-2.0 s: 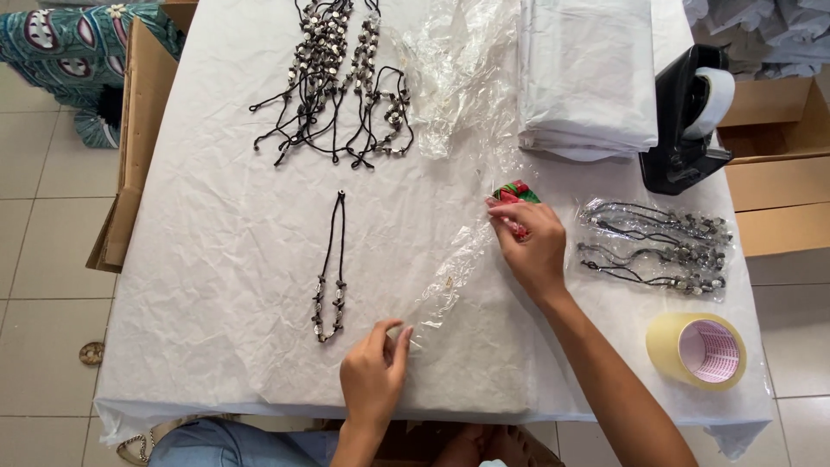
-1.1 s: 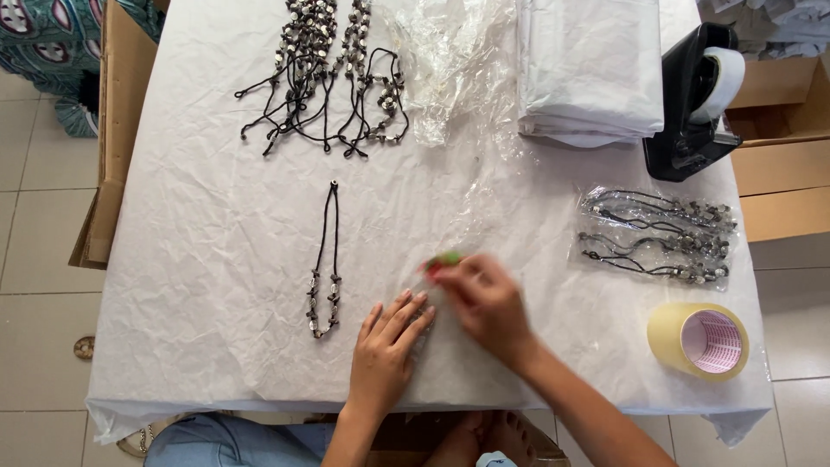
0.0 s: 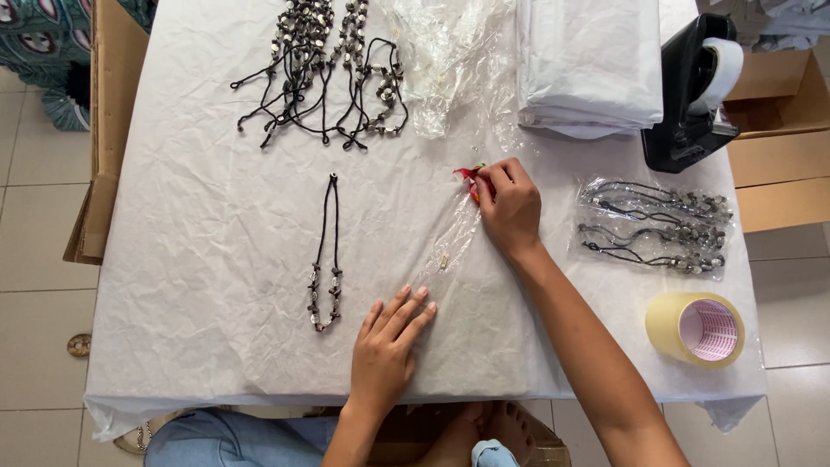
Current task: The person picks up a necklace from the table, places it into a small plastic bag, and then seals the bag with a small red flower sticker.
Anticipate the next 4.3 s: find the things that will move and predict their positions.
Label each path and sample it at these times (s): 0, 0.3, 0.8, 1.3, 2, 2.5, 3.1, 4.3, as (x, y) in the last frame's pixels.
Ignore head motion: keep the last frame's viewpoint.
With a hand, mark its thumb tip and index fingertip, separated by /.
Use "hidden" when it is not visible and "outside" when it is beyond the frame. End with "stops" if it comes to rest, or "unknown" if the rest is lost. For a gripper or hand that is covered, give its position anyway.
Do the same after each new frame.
red floral cloth: (472, 180) (440, 257) (428, 254) (455, 197) (409, 311) (395, 318) (434, 267) (488, 225)
long clear plastic bag: (444, 249) (439, 239) (436, 240) (439, 253) (464, 280) (458, 281) (460, 274) (451, 283)
left hand: (408, 337)/(435, 306) (418, 333)/(438, 295) (419, 337)/(423, 320) (410, 350)/(415, 337) (409, 353)/(413, 337) (409, 366)/(405, 353) (388, 361)/(398, 358) (379, 356)/(391, 352)
right hand: (480, 177)/(479, 174) (443, 263)/(437, 245) (434, 259)/(433, 248) (462, 196)/(459, 188) (418, 320)/(416, 310) (402, 371)/(389, 323) (433, 312)/(430, 266) (482, 254)/(488, 209)

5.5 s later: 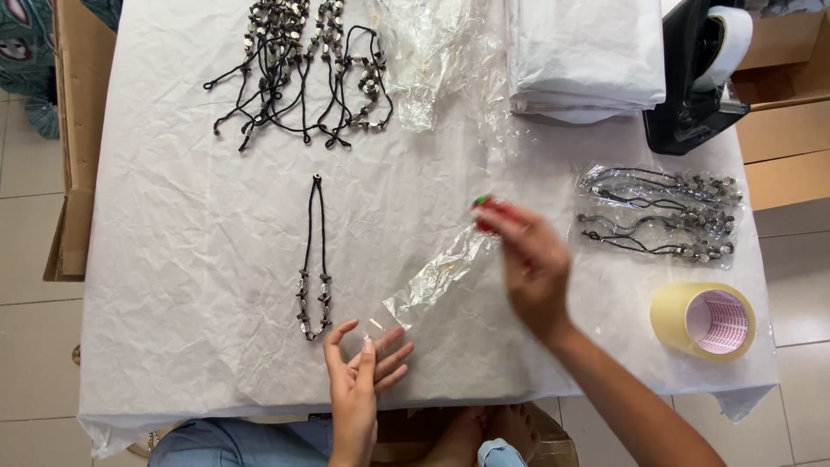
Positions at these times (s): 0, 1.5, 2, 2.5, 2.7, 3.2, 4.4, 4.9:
red floral cloth: (493, 215) (504, 203) (414, 283) (376, 313) (395, 283) (459, 215) (516, 196) (516, 196)
long clear plastic bag: (437, 275) (439, 276) (442, 260) (429, 262) (429, 253) (428, 263) (431, 270) (416, 278)
left hand: (367, 341)/(359, 325) (365, 338)/(365, 329) (369, 336)/(369, 326) (367, 339)/(369, 336) (367, 339)/(367, 336) (365, 339)/(366, 336) (366, 336)/(363, 333) (349, 365)/(349, 369)
right hand: (500, 232)/(484, 214) (495, 229)/(503, 186) (437, 313)/(412, 297) (376, 350)/(371, 297) (393, 317)/(391, 269) (460, 239)/(461, 200) (455, 275)/(431, 242) (429, 254)/(439, 247)

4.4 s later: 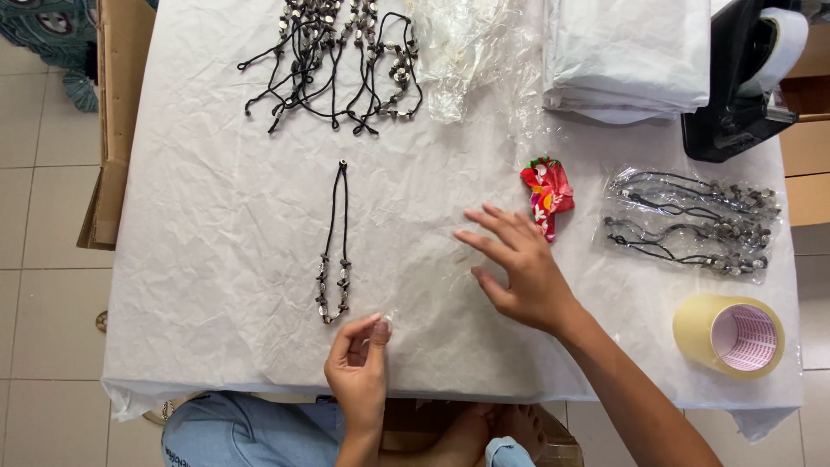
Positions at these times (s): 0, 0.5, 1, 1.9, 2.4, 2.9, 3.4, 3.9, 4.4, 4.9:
long clear plastic bag: (451, 263) (437, 270) (424, 276) (427, 232) (427, 228) (419, 224) (423, 218) (389, 178) (393, 209) (398, 209)
black cord beaded necklace: (335, 262) (335, 262) (335, 262) (335, 262) (326, 290) (310, 274) (338, 239) (307, 264) (487, 276) (493, 285)
left hand: (383, 324)/(380, 321) (365, 351)/(364, 355) (412, 336)/(410, 304) (442, 298)/(430, 285) (447, 291)/(435, 276) (433, 296)/(424, 285) (431, 294)/(420, 298) (438, 286)/(432, 289) (431, 277)/(428, 256) (453, 259)/(452, 257)
right hand: (476, 269)/(455, 234) (452, 247)/(463, 240) (422, 243)/(428, 253) (367, 305)/(312, 283) (333, 302)/(326, 284) (317, 288)/(312, 273) (296, 294)/(304, 296) (325, 233)/(317, 246) (482, 263)/(470, 254) (488, 281)/(482, 274)

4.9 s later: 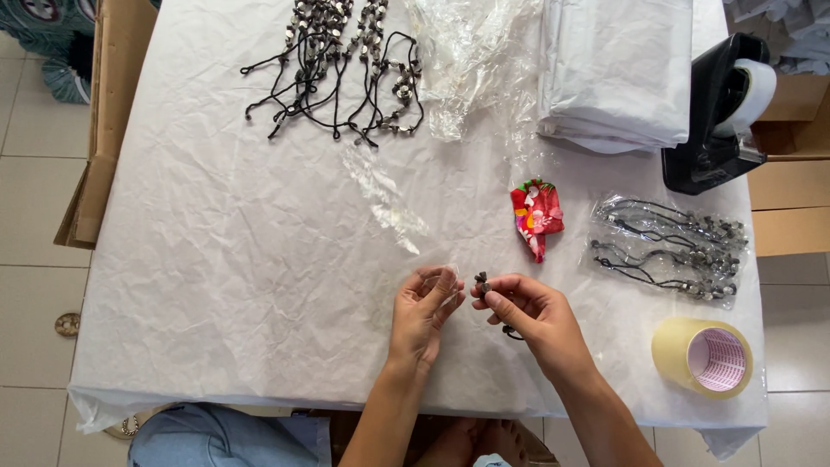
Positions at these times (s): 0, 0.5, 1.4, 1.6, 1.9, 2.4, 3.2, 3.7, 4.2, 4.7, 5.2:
long clear plastic bag: (397, 219) (397, 215) (389, 221) (388, 223) (389, 223) (393, 223) (399, 219) (398, 224) (397, 226) (397, 233) (384, 266)
black cord beaded necklace: (490, 298) (496, 300) (514, 297) (514, 298) (516, 295) (516, 295) (503, 285) (505, 278) (514, 291) (495, 275) (511, 274)
left hand: (450, 271)/(448, 269) (456, 264)/(446, 261) (458, 260)/(448, 261) (462, 261)/(450, 262) (460, 262)/(451, 262) (462, 262)/(453, 263) (472, 273)/(456, 262) (468, 273)/(458, 260) (465, 273)/(455, 260) (456, 271)/(457, 257) (400, 279)/(400, 267)
right hand: (487, 294)/(480, 287) (478, 313)/(471, 308) (479, 300)/(484, 292) (477, 301)/(484, 297) (483, 294)/(488, 291) (484, 291)/(492, 292) (483, 285)/(490, 282) (481, 292)/(470, 268) (478, 288)/(478, 280) (482, 292)/(471, 273) (497, 277)/(499, 278)

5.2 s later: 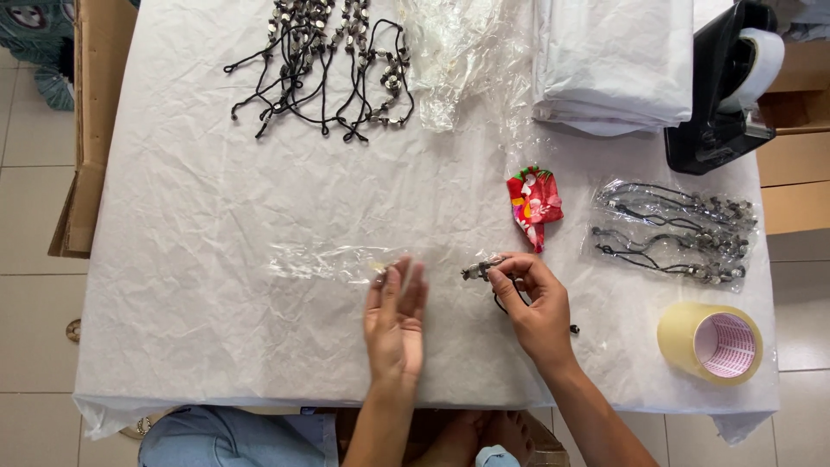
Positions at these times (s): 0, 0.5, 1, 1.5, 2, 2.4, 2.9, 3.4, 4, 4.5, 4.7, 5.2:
long clear plastic bag: (375, 266) (419, 295) (435, 358) (391, 346) (397, 352) (404, 358) (379, 343) (383, 325) (398, 265) (362, 241) (351, 249) (347, 252)
black cord beaded necklace: (492, 278) (489, 285) (476, 291) (468, 295) (472, 298) (479, 296) (465, 313) (469, 296) (472, 279) (452, 297) (452, 295) (451, 290)
left hand: (392, 278)/(393, 266) (437, 307)/(423, 257) (464, 303)/(462, 293) (469, 304)/(466, 295) (475, 302)/(472, 292) (474, 312)/(479, 292) (464, 324)/(464, 286) (458, 305)/(453, 290) (374, 238)/(366, 249) (411, 273)/(427, 251) (414, 276)/(430, 257) (415, 278)/(429, 259)
right hand: (491, 273)/(493, 274) (472, 283)/(474, 285) (477, 282)/(472, 271) (474, 286)/(476, 277) (476, 287)/(473, 287) (469, 295)/(474, 283) (462, 308)/(465, 303) (470, 294)/(474, 290) (476, 268)/(481, 267) (462, 299)/(458, 279) (462, 294)/(471, 279) (447, 315)/(431, 290)

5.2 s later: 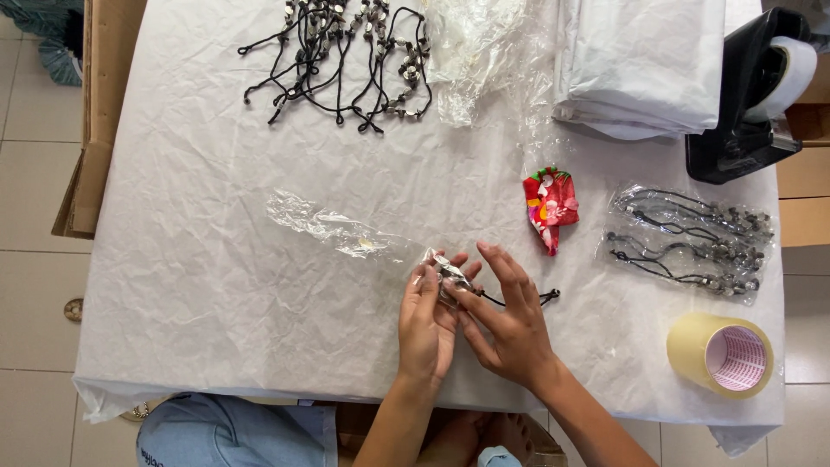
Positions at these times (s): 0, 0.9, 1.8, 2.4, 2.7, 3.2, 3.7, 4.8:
long clear plastic bag: (359, 240) (369, 243) (384, 237) (365, 265) (371, 252) (380, 227) (379, 229) (348, 255)
black cord beaded necklace: (464, 284) (454, 287) (458, 293) (464, 290) (459, 291) (456, 282) (450, 281) (443, 299)
left hand: (428, 270)/(441, 252) (452, 283)/(450, 268) (469, 303)/(468, 278) (438, 284)/(443, 264) (447, 289)/(452, 265) (457, 293)/(463, 271) (427, 267)/(443, 261) (396, 269)/(412, 258)
right hand: (459, 309)/(445, 284) (445, 324)/(437, 286) (453, 327)/(434, 280) (455, 305)/(448, 296) (450, 314)/(437, 296) (443, 326)/(429, 276) (440, 324)/(430, 281) (467, 306)/(464, 312)

